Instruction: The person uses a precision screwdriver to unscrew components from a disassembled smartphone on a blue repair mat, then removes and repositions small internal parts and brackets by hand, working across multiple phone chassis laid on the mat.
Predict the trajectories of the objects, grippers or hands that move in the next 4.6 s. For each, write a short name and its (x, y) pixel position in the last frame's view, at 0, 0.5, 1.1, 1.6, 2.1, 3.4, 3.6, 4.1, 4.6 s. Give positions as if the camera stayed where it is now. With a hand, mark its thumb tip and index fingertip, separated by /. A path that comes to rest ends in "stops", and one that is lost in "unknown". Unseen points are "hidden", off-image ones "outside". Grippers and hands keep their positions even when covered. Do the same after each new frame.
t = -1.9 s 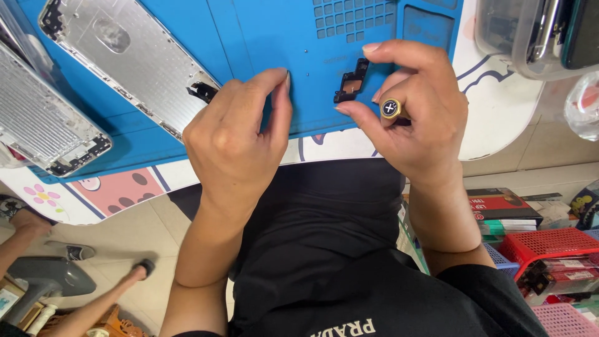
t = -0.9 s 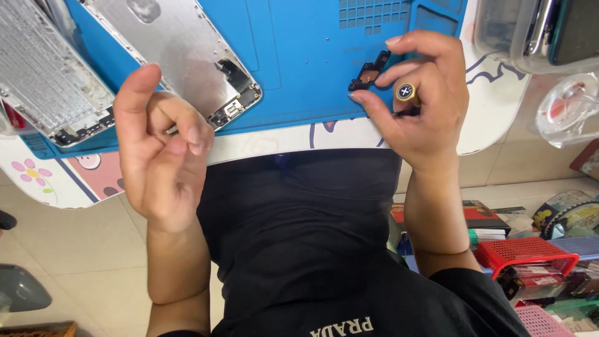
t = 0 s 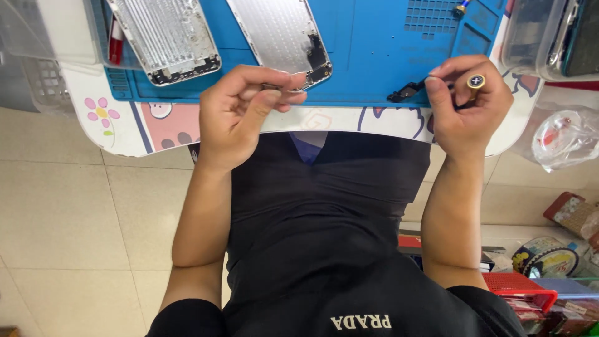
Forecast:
black phone speaker module: (408, 92) (391, 80) (312, 44) (317, 45) (311, 47) (314, 57) stops
gold precision screwdriver: (475, 83) (480, 63) (410, 27) outside (358, 17) (356, 58) (354, 55) (359, 56) (359, 63)
small silver vibration motor: (271, 87) (281, 98) (270, 103) (273, 104) (273, 104) (276, 102) (276, 104) stops
left hand: (271, 89)/(280, 75) (282, 110)/(293, 80) (266, 119)/(281, 93) (275, 121)/(283, 95) (276, 119)/(282, 95) (279, 117)/(284, 94) (282, 119)/(284, 96) (282, 122)/(286, 97) (282, 126)/(286, 99)
right hand: (431, 76)/(461, 97) (416, 66)/(457, 83) (315, 17)/(343, 20) (314, 24)/(316, 9) (307, 20)/(327, 25) (316, 83)/(356, 66) (319, 81)/(356, 65) (320, 80)/(360, 67) (318, 76)/(361, 75)

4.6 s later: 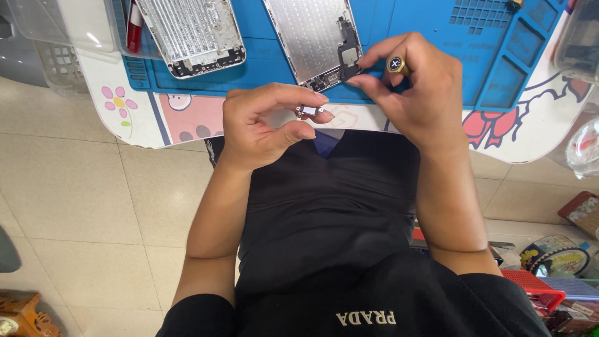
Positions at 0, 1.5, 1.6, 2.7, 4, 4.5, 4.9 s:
gold precision screwdriver: (396, 66) (382, 56) stops
small silver vibration motor: (309, 110) (307, 107) (307, 108) (307, 107) (307, 86) (307, 90) (304, 96)
left hand: (313, 130)/(317, 101) (311, 125)/(314, 98) (313, 125)/(314, 99) (316, 130)/(313, 99) (303, 90)/(313, 72) (311, 102)/(313, 70) (308, 118)/(309, 77)
right hand: (349, 77)/(397, 79) (356, 55)/(384, 67) (354, 55)/(374, 64) (357, 55)/(376, 67) (352, 54)/(360, 50) (352, 51)/(359, 44) (353, 51)/(355, 33)

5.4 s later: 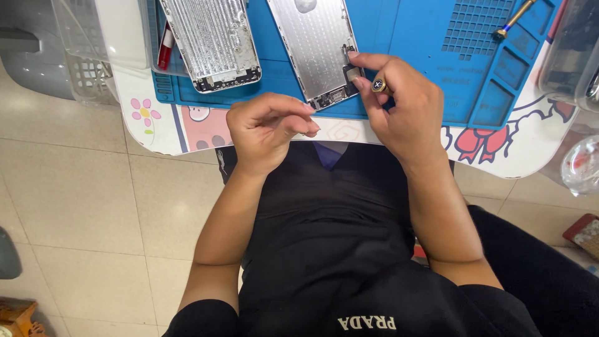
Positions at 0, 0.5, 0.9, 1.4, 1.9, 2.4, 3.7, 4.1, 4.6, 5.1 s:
small silver vibration motor: (312, 97) (310, 78) (337, 62) (345, 63) (345, 69) (338, 76) (336, 72) (338, 75) (339, 76) (338, 71)
left hand: (300, 126)/(307, 114) (312, 81)/(317, 62) (338, 75)/(333, 42) (342, 75)/(333, 57) (340, 73)/(335, 65) (340, 79)/(333, 70) (342, 82)/(334, 63) (339, 84)/(342, 63) (335, 87)/(344, 62) (340, 84)/(333, 67)
right hand: (357, 79)/(377, 92) (366, 77)/(375, 87) (358, 81)/(369, 78) (359, 82)/(372, 81) (359, 82)/(379, 89) (359, 81)/(376, 85) (359, 82)/(381, 93) stops

